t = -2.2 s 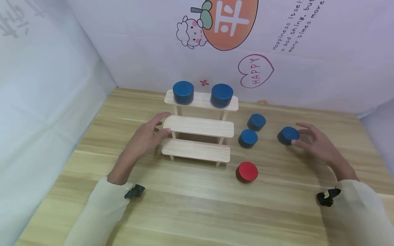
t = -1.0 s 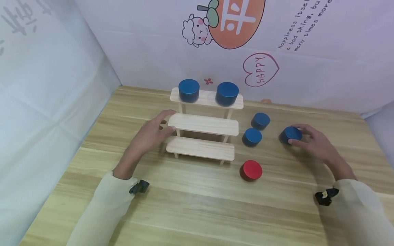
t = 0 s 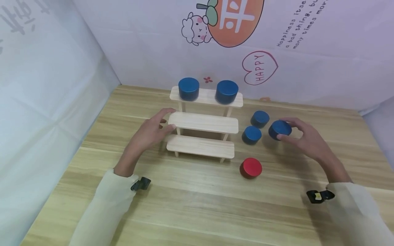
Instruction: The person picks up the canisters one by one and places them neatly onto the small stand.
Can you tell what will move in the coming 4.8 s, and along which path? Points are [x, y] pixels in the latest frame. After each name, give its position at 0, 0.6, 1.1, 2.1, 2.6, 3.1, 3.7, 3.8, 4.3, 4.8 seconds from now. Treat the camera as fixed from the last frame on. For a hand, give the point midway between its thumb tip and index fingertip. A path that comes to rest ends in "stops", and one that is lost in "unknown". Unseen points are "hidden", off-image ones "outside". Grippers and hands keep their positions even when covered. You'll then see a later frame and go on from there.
blue round canister: [280, 130] [274, 128] [267, 127] [246, 127] [235, 127] [225, 126] [210, 126] [208, 125] [201, 121] [195, 119]
right hand: [283, 127] [276, 126] [269, 125] [248, 124] [237, 125] [226, 124] [211, 125] [209, 124] [201, 118] [195, 117]

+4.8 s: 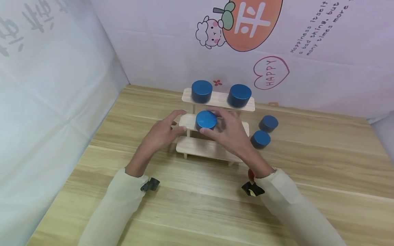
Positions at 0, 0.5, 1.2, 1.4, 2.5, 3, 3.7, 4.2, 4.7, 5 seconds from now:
blue round canister: [206, 122] [202, 120] [198, 118] stops
right hand: [207, 119] [204, 118] [201, 117] [202, 117] [213, 120] [222, 124] [238, 132] [251, 138] [260, 142] [263, 147]

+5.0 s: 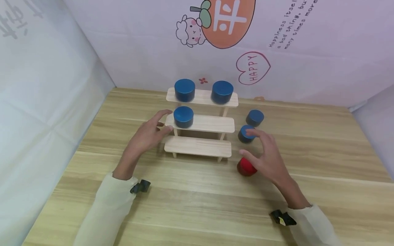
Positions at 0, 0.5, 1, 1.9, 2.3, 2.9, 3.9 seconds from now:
red round canister: [247, 167] [247, 167] [247, 167] [246, 165] [246, 165] [251, 160] [251, 151]
right hand: [247, 141] [254, 148] [256, 157] [249, 164] [250, 164] [253, 159] [254, 149]

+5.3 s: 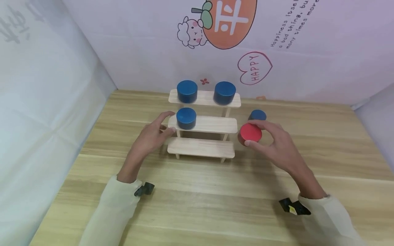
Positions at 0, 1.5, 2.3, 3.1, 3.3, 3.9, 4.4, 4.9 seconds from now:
red round canister: [250, 135] [225, 121] [221, 121] stops
right hand: [250, 133] [226, 118] [223, 118] [223, 118] [224, 118] [230, 118] [240, 121] [246, 125]

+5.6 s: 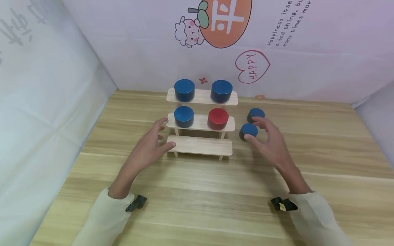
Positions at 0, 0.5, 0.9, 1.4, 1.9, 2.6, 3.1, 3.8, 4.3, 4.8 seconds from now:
left hand: [175, 131] [173, 132] [173, 134] [172, 137] [173, 139] [175, 141] stops
right hand: [253, 126] [257, 128] [258, 129] [264, 130] [268, 131] [268, 132] [272, 132] [261, 131] [254, 130] [251, 130]

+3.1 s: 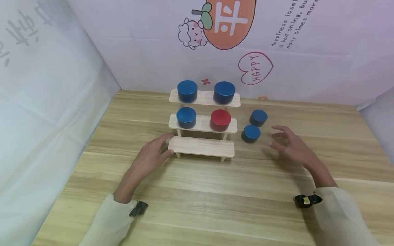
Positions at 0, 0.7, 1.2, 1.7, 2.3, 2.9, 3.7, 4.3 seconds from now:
right hand: [275, 134] [263, 132] [256, 132] [254, 131] [257, 132] [257, 133] [256, 135] [253, 136]

